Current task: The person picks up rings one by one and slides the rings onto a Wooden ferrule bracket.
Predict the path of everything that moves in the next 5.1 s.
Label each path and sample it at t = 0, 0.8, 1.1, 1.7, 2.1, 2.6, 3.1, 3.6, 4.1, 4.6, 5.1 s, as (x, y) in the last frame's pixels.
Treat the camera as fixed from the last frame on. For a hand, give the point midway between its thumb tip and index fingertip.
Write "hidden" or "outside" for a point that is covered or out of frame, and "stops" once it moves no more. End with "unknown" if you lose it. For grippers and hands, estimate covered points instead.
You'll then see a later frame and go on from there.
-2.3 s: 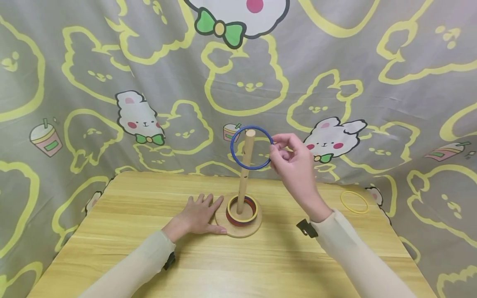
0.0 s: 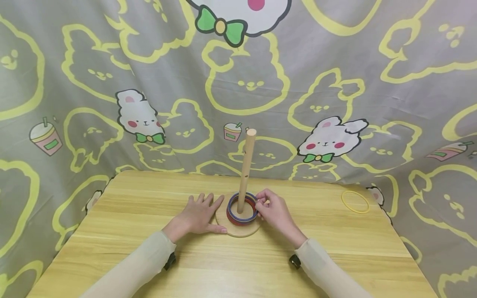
yellow plastic ring: (356, 201) (356, 201) (356, 201) (356, 201) (356, 201) (355, 202) (355, 203) (349, 205) (329, 209) (299, 218) (279, 209)
right hand: (257, 204) (266, 203) (281, 204) (317, 201) (341, 202) (354, 208) (355, 211) (350, 209) (336, 208) (312, 210) (294, 199)

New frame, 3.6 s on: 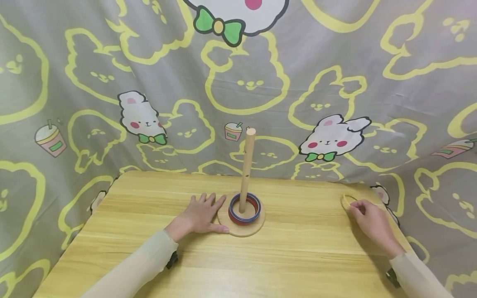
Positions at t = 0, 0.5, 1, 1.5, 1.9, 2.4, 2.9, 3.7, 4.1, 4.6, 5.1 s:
yellow plastic ring: (352, 204) (331, 209) (300, 218) (278, 208) (268, 192) (261, 159) (254, 139) (248, 168) (247, 186) (245, 201) hidden
right hand: (354, 209) (338, 208) (314, 209) (295, 199) (285, 182) (279, 150) (273, 134) (263, 165) (261, 183) (258, 196) unknown

